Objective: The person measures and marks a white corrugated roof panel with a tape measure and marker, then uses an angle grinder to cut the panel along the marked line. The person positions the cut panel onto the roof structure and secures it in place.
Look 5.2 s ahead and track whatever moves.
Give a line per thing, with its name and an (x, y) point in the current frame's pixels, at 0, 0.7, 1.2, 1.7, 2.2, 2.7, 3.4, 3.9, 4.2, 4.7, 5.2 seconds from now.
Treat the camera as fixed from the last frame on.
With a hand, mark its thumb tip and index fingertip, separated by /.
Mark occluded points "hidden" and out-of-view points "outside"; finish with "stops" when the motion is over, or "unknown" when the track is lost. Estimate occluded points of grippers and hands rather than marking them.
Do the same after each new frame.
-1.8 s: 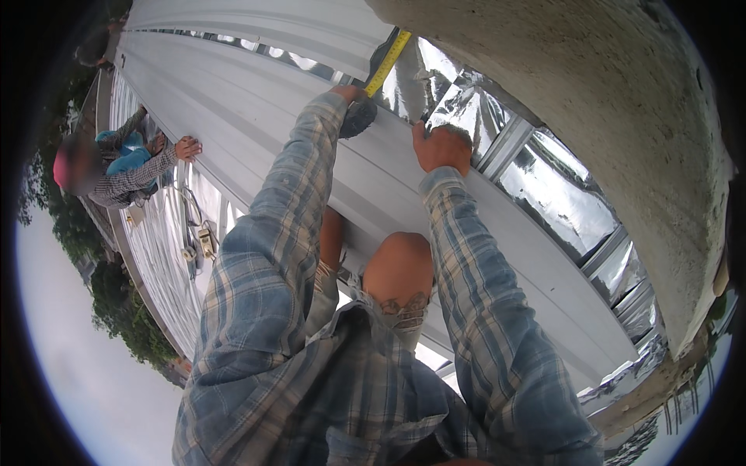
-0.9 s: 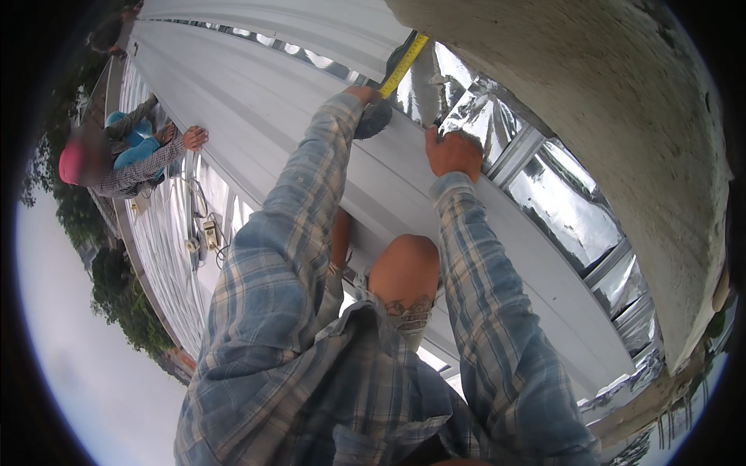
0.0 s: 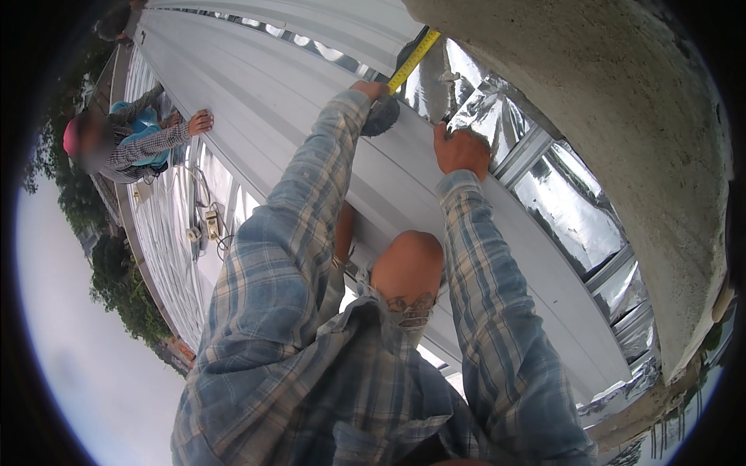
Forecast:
black tape measure with yellow blade: (381, 115) (386, 111) (385, 110) (385, 110) (382, 113) (385, 112) (383, 113) (364, 113) (358, 110) (356, 153) (339, 181)
left hand: (387, 88)/(382, 92) (392, 90)/(385, 92) (390, 92)/(384, 93) (389, 93)/(385, 93) (377, 96)/(376, 93) (388, 96)/(390, 92) (391, 100)/(390, 97) (384, 80)/(381, 93) (382, 84)/(378, 99) (379, 109)/(373, 133) (381, 136)/(362, 167)

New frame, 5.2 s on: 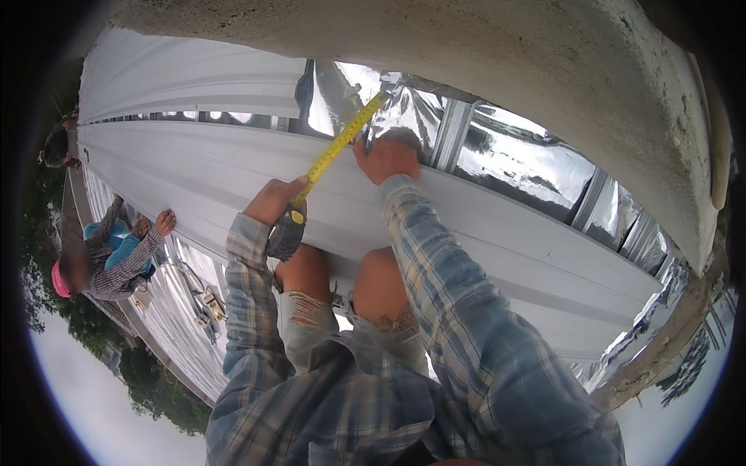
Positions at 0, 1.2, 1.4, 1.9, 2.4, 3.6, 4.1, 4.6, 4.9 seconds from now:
black tape measure with yellow blade: (286, 234) (322, 272) (339, 266) (361, 239) (356, 229) (357, 223) stops
left hand: (304, 178)/(301, 212) (335, 223)/(329, 252) (339, 221)/(340, 243) (358, 207)/(354, 221) (372, 226)/(343, 213) (365, 223)/(343, 208) (362, 218)/(340, 203) (357, 215)/(335, 199) (356, 209)/(335, 196)
right hand: (362, 144)/(379, 155) (365, 144)/(385, 156) (364, 142)/(386, 155) (365, 139)/(385, 149) (363, 140)/(384, 152) (367, 138)/(388, 147) (365, 135)/(385, 145) (361, 144)/(375, 140) (406, 192)/(409, 177)

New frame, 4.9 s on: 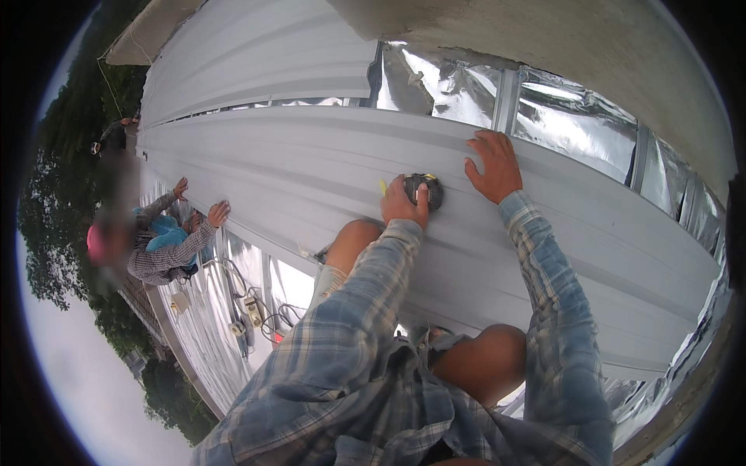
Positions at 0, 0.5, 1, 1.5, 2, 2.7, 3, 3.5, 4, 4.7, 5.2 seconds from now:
short white corrugated roof panel: hidden hidden outside outside outside (404, 460) (406, 462) (412, 462) (405, 459) (430, 459) (452, 459)
left hand: (422, 187)/(401, 177) (432, 182)/(400, 167) (428, 193)/(403, 164) (446, 198)/(433, 167) (449, 194)/(442, 163) (420, 155)/(412, 121) (408, 144)/(400, 112) (395, 108)/(389, 80) (413, 64)/(399, 49) (464, 282)/(457, 273) (447, 285)/(442, 278)
right hand: (471, 159)/(472, 143) (518, 342)/(528, 335) (480, 369)/(496, 372) (440, 411)/(445, 420) (391, 431)/(384, 445) (397, 421)/(395, 427) (395, 432)/(385, 436) (398, 437)/(390, 440) (395, 430)/(387, 432) (450, 414)/(453, 416) (447, 417)/(451, 420)

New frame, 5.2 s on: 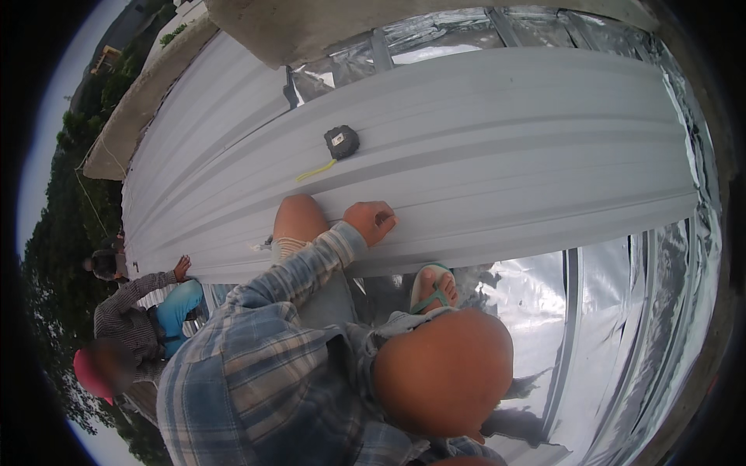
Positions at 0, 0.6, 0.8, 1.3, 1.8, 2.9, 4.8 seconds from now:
short white corrugated roof panel: (530, 454) (526, 465) (517, 461) (537, 445) (562, 394) (547, 333) (475, 173)
left hand: (395, 220)/(390, 219) (411, 229)/(407, 225) (445, 247)/(442, 235) (472, 385)/(498, 366) (510, 340)/(516, 337) (536, 185)/(538, 200) (338, 260)/(355, 251)
right hand: (500, 412)/(508, 414) (487, 435)/(494, 438) (489, 422)/(499, 422) (514, 381)/(517, 380) (533, 370)/(540, 363) (512, 441)/(520, 446) (641, 53)/(660, 47)

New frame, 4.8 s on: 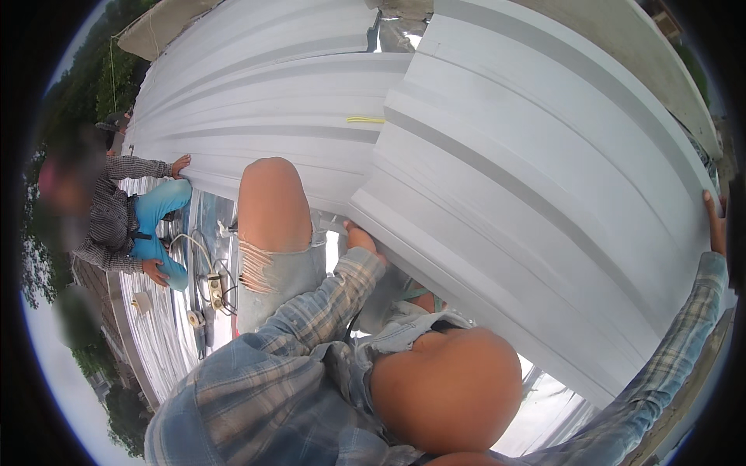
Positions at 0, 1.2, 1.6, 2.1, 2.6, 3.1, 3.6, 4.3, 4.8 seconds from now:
black tape measure with yellow blade: (400, 99) (400, 99) (397, 95) (394, 91) (446, 57) (523, 170) (467, 251) (350, 234) (323, 289)
short white corrugated roof panel: (530, 198) (482, 204) (460, 210) (461, 200) (501, 200) (479, 192) (507, 189) (463, 206) (463, 206)
left hand: (350, 219)/(368, 217) (312, 291)/(324, 282) (312, 296)/(324, 285) (313, 297)/(324, 285) (319, 280)/(331, 267) (320, 248)/(331, 236) (347, 222)/(356, 228) (364, 234)/(348, 212) (334, 267)/(337, 265)
right hand: (700, 176)/(716, 180) (514, 77)/(525, 69) (385, 90)/(405, 82) (393, 81)/(409, 80) (465, 51)/(456, 51) (540, 125)/(514, 121) (480, 206)/(466, 222) (338, 202)/(355, 217) (338, 185)/(356, 183)

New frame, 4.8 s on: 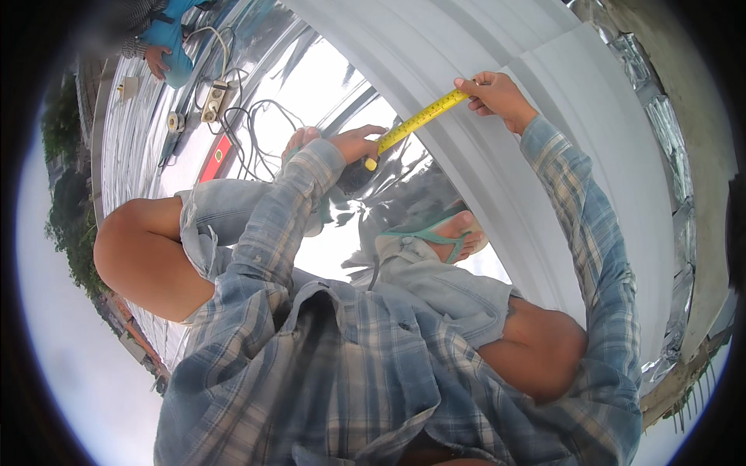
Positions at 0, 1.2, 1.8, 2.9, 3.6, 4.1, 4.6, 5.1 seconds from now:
black tape measure with yellow blade: (357, 172) (362, 161) (380, 147) (407, 139) (407, 129) (391, 127) outside outside
short white corrugated roof panel: (571, 198) (573, 194) (583, 191) (573, 180) stops
left hand: (381, 155)/(381, 152) (378, 128)/(382, 142) (400, 116)/(400, 131) (432, 113)/(432, 127) (437, 106)/(438, 118) (420, 91)/(422, 107) outside outside
right hand: (455, 85)/(468, 95) (439, 136)/(441, 109) (468, 109)/(476, 88) (629, 63)/(624, 39) (466, 340)/(382, 331) (408, 383)/(328, 363) (485, 296)/(474, 172) (393, 305)/(470, 300)

